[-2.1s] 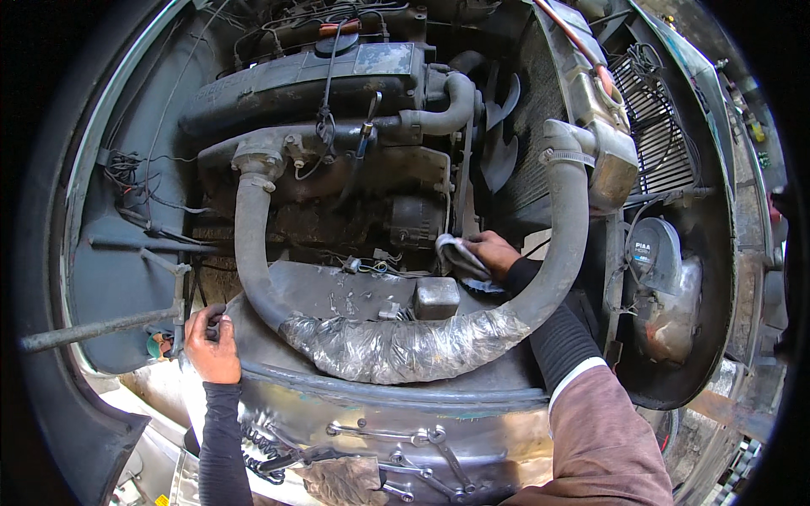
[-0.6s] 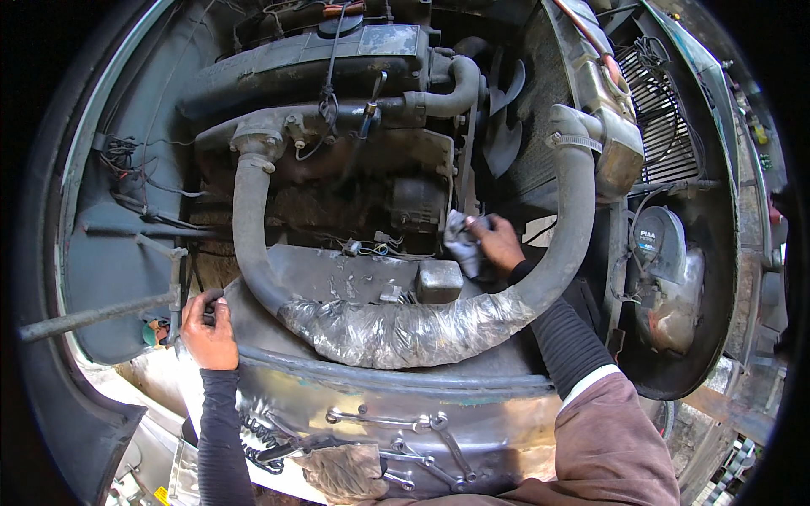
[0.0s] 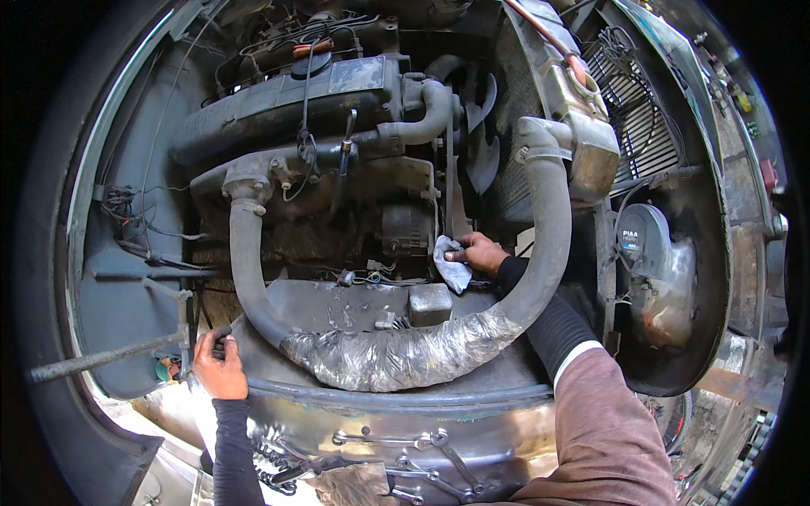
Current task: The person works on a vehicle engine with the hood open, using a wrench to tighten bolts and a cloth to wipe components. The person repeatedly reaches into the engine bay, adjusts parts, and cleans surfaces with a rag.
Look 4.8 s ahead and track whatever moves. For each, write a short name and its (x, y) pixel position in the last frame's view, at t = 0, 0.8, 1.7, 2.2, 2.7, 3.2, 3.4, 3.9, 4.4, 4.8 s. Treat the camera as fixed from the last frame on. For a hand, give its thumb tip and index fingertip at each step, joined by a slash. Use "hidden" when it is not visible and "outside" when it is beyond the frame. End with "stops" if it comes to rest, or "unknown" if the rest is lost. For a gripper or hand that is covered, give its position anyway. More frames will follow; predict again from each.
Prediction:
blue-grey rag: (451, 263) (506, 250) (444, 265) (443, 253) (434, 261) (478, 261) (565, 349) (496, 452) stops
left hand: (226, 341)/(224, 333) (246, 325)/(245, 317) (226, 343)/(224, 335) (221, 348)/(220, 340) (227, 342)/(227, 335) (216, 351)/(215, 343) (229, 339)/(228, 331) stops
right hand: (443, 258)/(445, 252) (508, 240)/(511, 237) (457, 266)/(452, 252) (439, 247)/(451, 250) (453, 266)/(448, 256) (506, 252)/(495, 244) (573, 350)/(575, 333) (544, 304)/(536, 289) (446, 245)/(449, 263) (449, 239)/(450, 250)

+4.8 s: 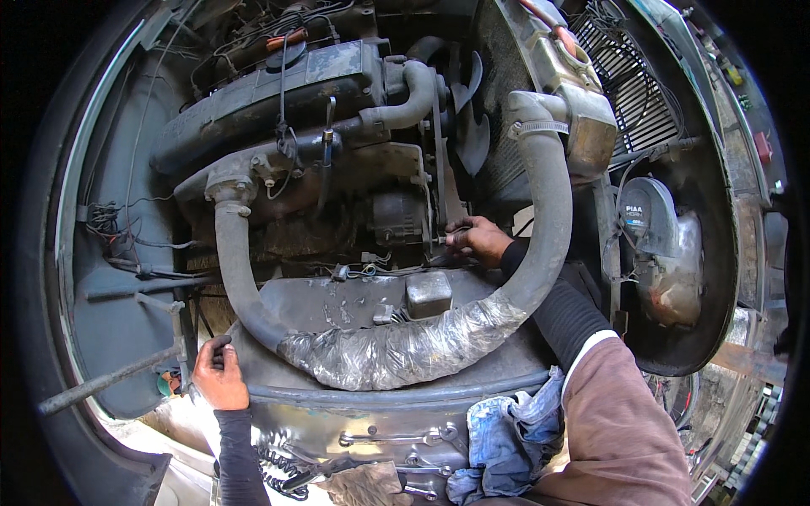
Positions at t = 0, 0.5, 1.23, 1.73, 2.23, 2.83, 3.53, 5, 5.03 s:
blue-grey rag: (509, 440) (509, 440) (509, 440) (509, 440) (509, 440) (509, 440) (530, 438) (556, 434) (556, 434)
right hand: (447, 223)/(448, 234) (444, 231)/(446, 231) (441, 240)/(447, 242) (445, 238)/(448, 241) (463, 241)/(461, 233) (484, 423)/(494, 405) (558, 469)/(562, 459) (481, 189)/(493, 178) (469, 183)/(482, 174)

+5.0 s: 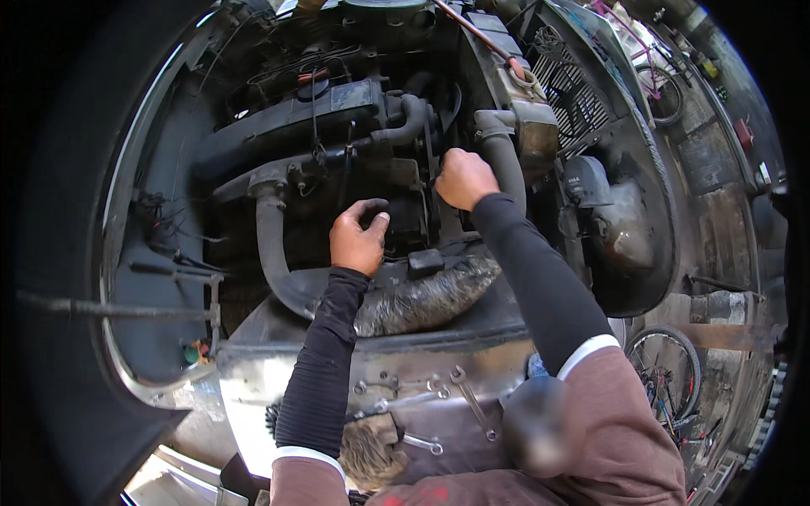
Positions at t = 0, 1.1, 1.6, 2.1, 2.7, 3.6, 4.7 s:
left hand: (383, 218)/(381, 208) (393, 203)/(395, 197) (461, 132)/(441, 118) (458, 138)/(437, 128) (457, 144)/(443, 137) (397, 239)/(379, 221) (416, 200)/(394, 190)
right hand: (443, 178)/(452, 172) (433, 132)/(443, 141) (441, 145)/(437, 153) (451, 150)/(447, 156) (453, 160)/(449, 162) (434, 136)/(426, 144) (432, 194)/(435, 190)

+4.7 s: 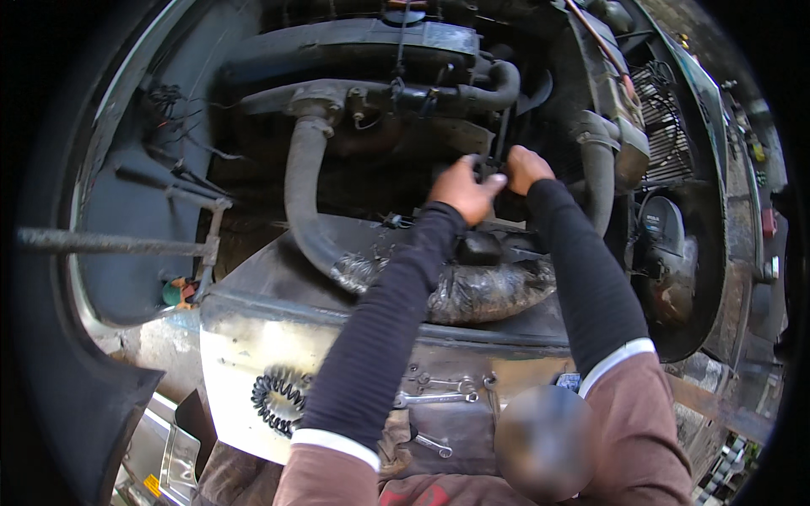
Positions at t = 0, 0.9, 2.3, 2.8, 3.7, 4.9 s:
long silver combination wrench: hidden (495, 171) (499, 149) (501, 143) (503, 158) (471, 378)
left hand: (492, 180)/(464, 160) (452, 157)/(448, 149) (294, 254)/(292, 245) (294, 254)/(292, 245) (298, 251)/(296, 244) (284, 243)/(279, 230)
right hand: (495, 177)/(497, 173) (495, 185)/(500, 186) (504, 146)/(511, 145) (505, 135)/(515, 137) (515, 145)/(520, 144) (503, 394)/(501, 377)

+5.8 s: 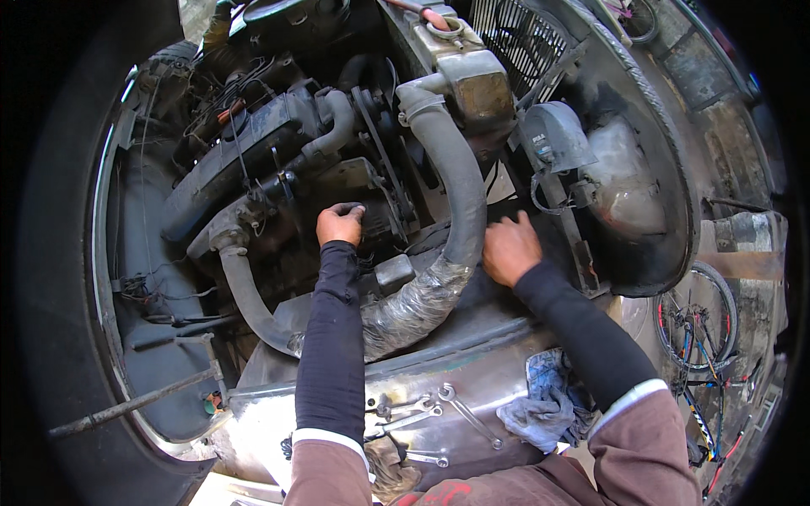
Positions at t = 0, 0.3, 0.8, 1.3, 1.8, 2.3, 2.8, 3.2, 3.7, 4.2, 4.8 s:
blue-grey rag: (544, 405) (544, 405) (544, 405) (544, 405) (544, 405) (544, 405) (544, 405) (544, 405) (546, 429) (543, 387) (543, 387)
long silver combination wrench: (437, 248) (440, 226) (418, 234) (396, 222) (418, 218) (454, 216) (541, 297) (543, 385) (498, 426) (444, 466) (541, 280)
small silver combination wrench: (424, 458) (424, 458) (424, 458) (424, 458) (424, 458) (424, 458) (424, 458) (424, 458) (424, 458) (424, 458) (317, 267)
dirty brown rag: (390, 468) (390, 468) (390, 468) (390, 468) (390, 468) (390, 468) (390, 468) (390, 468) (372, 459) (377, 469) (372, 459)
left hand: (360, 209)/(356, 209) (366, 220)/(361, 221) (373, 246)/(368, 247) (375, 231)/(376, 224) (358, 163)/(345, 155) (339, 157)/(320, 153) (267, 400)/(259, 389) (354, 469)/(342, 462) (383, 466)/(366, 459) (380, 484)/(352, 473) (314, 302)/(311, 306)
right hand: (485, 246)/(486, 239) (443, 222)/(445, 217) (422, 236)/(429, 227) (407, 219)/(415, 214) (426, 226)/(435, 218) (486, 237)/(488, 230) (576, 330)/(576, 306) (557, 399)/(567, 384) (493, 414)/(498, 399) (474, 467)/(480, 454) (550, 314)/(551, 291)

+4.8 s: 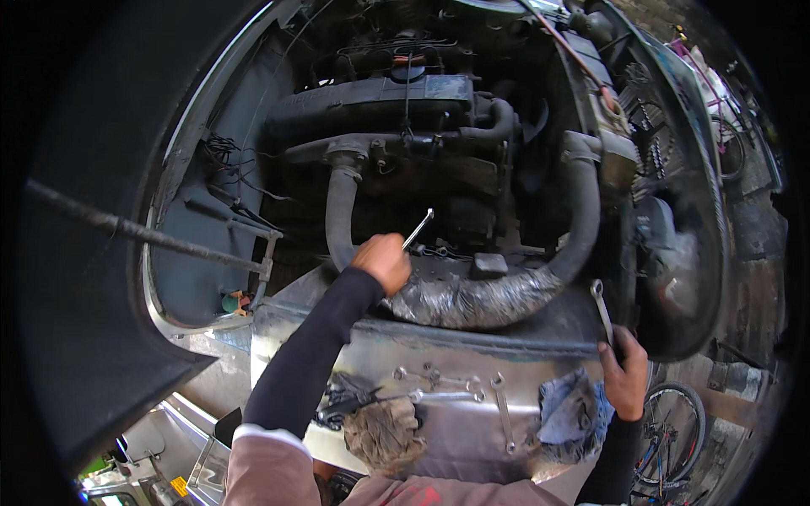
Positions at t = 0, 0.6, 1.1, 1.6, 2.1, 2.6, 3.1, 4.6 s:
long silver combination wrench: (605, 316) (609, 309) (610, 305) (606, 304) (608, 307) (605, 307) (613, 311) (621, 308)
small silver combination wrench: (416, 230) (430, 220) (429, 232) hidden hidden hidden hidden (435, 222)
left hand: (408, 256)/(399, 259) (424, 235)/(419, 235) (427, 246)/(421, 239) (426, 234)/(421, 242) (433, 223)/(419, 234) (415, 226)/(407, 233) (416, 235)/(416, 236) (426, 243)/(422, 240)
right hand: (603, 344)/(608, 327) (604, 326)/(607, 317) (603, 324)/(607, 316) (601, 323)/(604, 313) (601, 325)/(604, 317) (598, 322)/(603, 315) (605, 325)/(607, 321) (609, 325)/(613, 322)

